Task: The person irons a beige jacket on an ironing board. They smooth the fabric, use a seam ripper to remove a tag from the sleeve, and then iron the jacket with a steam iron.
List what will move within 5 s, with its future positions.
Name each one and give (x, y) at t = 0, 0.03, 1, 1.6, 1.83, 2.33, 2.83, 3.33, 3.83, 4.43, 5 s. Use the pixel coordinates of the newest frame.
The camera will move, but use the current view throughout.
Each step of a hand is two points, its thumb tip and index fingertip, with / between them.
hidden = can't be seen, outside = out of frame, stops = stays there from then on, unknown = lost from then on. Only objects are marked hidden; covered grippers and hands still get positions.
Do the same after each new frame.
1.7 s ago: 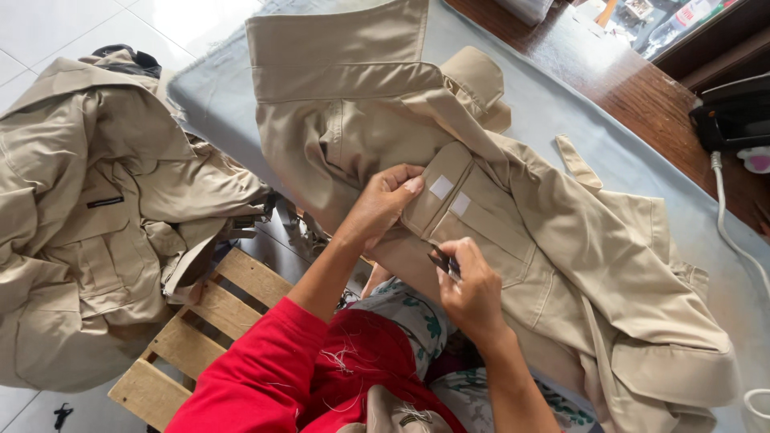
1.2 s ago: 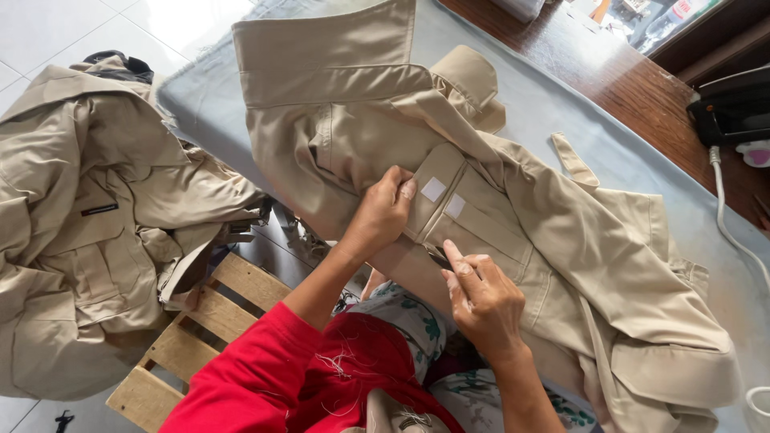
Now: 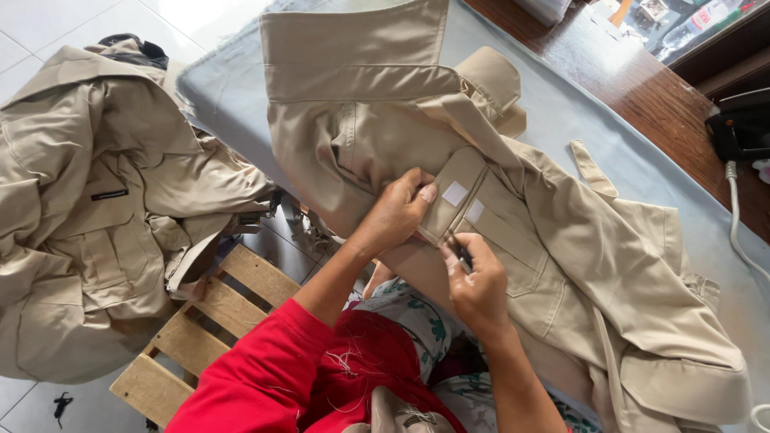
beige jacket: (503, 219) (503, 219) (511, 233) (503, 237) (494, 230) (498, 204) (472, 224) (481, 234) (534, 243) (558, 166) (541, 155)
small thread snips: (458, 250) (467, 254) hidden (568, 341) (647, 326) outside hidden hidden hidden outside outside
left hand: (434, 195)/(438, 192) (433, 195)/(438, 192) (398, 290)/(383, 295) (441, 159)/(417, 92) (408, 170)/(401, 86) outside (241, 98)/(267, 110) (199, 170)/(213, 157) (296, 77)/(283, 68) (385, 4)/outside (358, 94)/(357, 107)
right hand: (450, 257)/(453, 251) (455, 256)/(456, 252) (604, 257)/(637, 230) (545, 341)/(541, 325) (654, 319)/(692, 295) outside/(766, 296) (681, 339)/(702, 318) (613, 349)/(619, 307) outside/(759, 339) outside (654, 336)/(663, 324)

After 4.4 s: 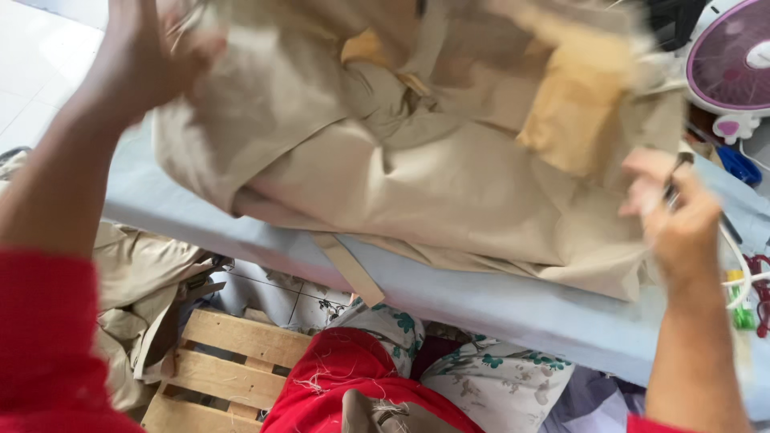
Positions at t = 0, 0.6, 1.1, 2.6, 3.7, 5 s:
beige jacket: (415, 150) (409, 140) (422, 53) (442, 95) (411, 71) (387, 163)
small thread snips: (675, 180) (705, 130) (734, 81) (531, 101) hidden (611, 199)
left hand: (199, 59)/outside (212, 148)/(223, 157) unknown
right hand: (655, 191)/(640, 171) (583, 263)/(588, 250) (693, 88)/(710, 58) (521, 113)/(529, 117) (605, 69)/(608, 79) (600, 204)/(607, 200)

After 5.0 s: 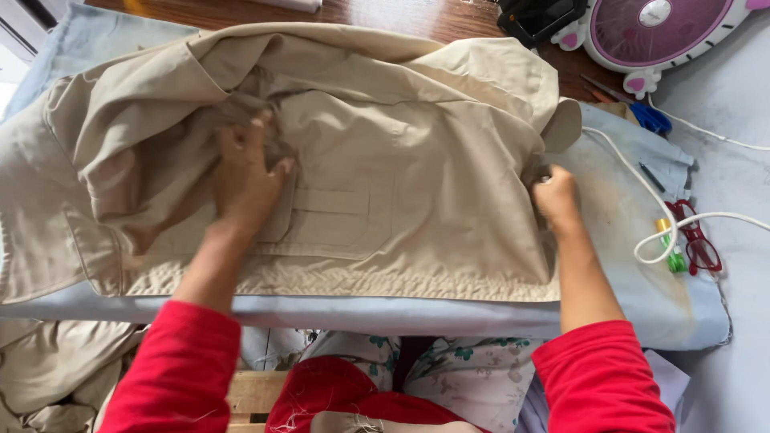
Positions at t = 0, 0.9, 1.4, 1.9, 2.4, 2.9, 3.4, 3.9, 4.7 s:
beige jacket: (325, 174) (339, 170) (332, 176) (333, 177) (333, 177) (333, 177) (333, 177) (333, 177) (345, 132)
small thread snips: (541, 176) (610, 234) (611, 221) (599, 214) stops
black iron with white cord: (539, 14) (539, 14) (539, 14) (539, 14) (539, 14) (539, 14) hidden hidden (210, 264)
left hand: (282, 166)/(263, 125) (433, 287)/(437, 251) (450, 230)/(460, 204) (464, 260)/(464, 205) (466, 266)/(465, 213) (452, 220)/(461, 205) unknown
right hand: (534, 180)/(540, 174) (592, 234)/(613, 228) (570, 220)/(583, 225) (487, 250)/(505, 206) (586, 91)/(591, 79) outside unknown

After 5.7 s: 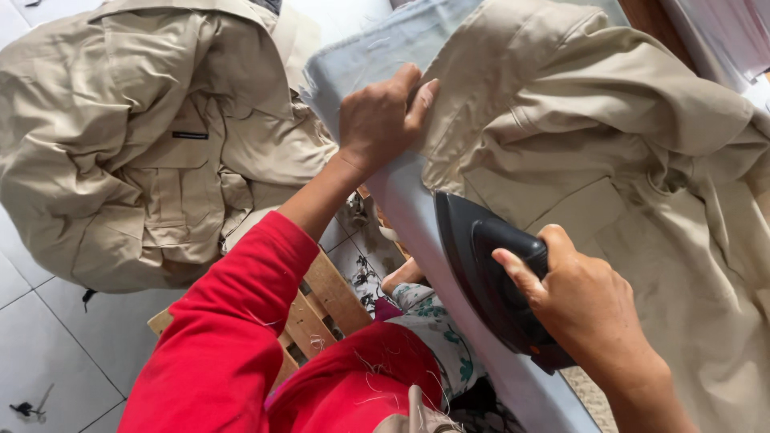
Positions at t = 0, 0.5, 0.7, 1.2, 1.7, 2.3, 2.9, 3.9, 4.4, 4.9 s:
beige jacket: (638, 223) (628, 221) (634, 217) (641, 239) (648, 270) stops
black iron with white cord: (505, 279) (503, 279) (502, 275) (519, 312) (531, 327) (572, 279) (561, 375) (608, 419) outside outside
left hand: (433, 96)/(409, 103) (430, 97)/(409, 104) (432, 96)/(409, 102) (431, 95)/(409, 100) (440, 119)/(427, 103) (481, 233)/(492, 194) (483, 233)/(504, 198) (470, 233)/(490, 196) (556, 324)/(570, 288) (559, 326)/(570, 289)
right hand: (502, 271)/(549, 270) (500, 260)/(545, 265) (501, 267)/(550, 269) (524, 306)/(570, 308) (535, 325)/(584, 330) (591, 256)/(627, 266) (569, 372)/(614, 387) (595, 411)/(644, 431) outside outside

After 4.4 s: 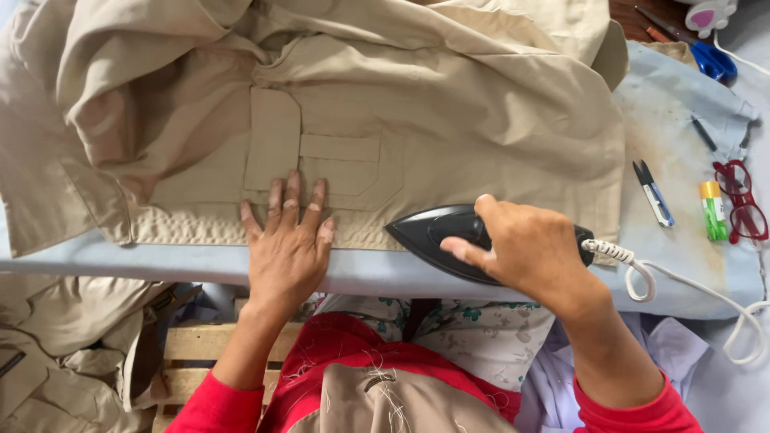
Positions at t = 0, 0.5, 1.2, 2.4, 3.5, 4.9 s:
black iron with white cord: (475, 244) (495, 239) (517, 234) (530, 244) (444, 237) (509, 270)
left hand: (332, 228)/(323, 191) (333, 229)/(323, 192) (384, 237)/(380, 199) (383, 239)/(399, 211) (233, 228)/(232, 191) (196, 242)/(153, 208)
right hand: (452, 256)/(491, 229) (462, 239)/(499, 229) (494, 234)/(522, 225) (505, 245)/(527, 236) (402, 243)/(432, 227) (491, 267)/(531, 265)

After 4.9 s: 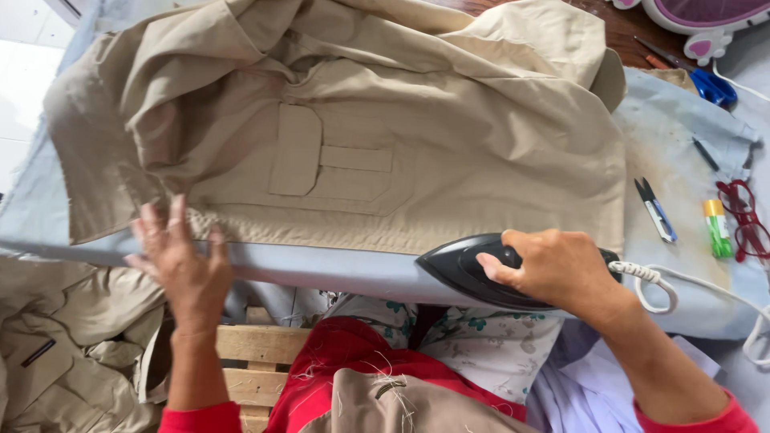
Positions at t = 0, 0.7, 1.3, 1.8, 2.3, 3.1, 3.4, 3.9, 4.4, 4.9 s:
beige jacket: (349, 132) (349, 132) (348, 141) (353, 141) (349, 139) (338, 136) (352, 137) (362, 140) (360, 128) (365, 129)
black iron with white cord: (505, 271) (594, 259) (464, 255) (329, 262) (273, 261) (258, 268) (243, 258) (261, 263) (372, 267) (329, 185)
left hand: (217, 235)/(182, 203) (106, 235)/(110, 234) (132, 215)/(132, 222) (130, 216)/(128, 213) (108, 210)/(117, 218) (112, 219)/(114, 216) (117, 216)/(117, 213) (120, 216)/(120, 212) (113, 225)/(120, 214) (116, 215)/(116, 213)
right hand: (488, 268)/(526, 267) (575, 257)/(600, 249) (446, 260)/(471, 237) (301, 262)/(331, 233) (235, 255)/(272, 227) (228, 262)/(265, 233) (216, 255)/(252, 228) (233, 259)/(269, 231) (353, 254)/(389, 234) (297, 167)/(338, 147)

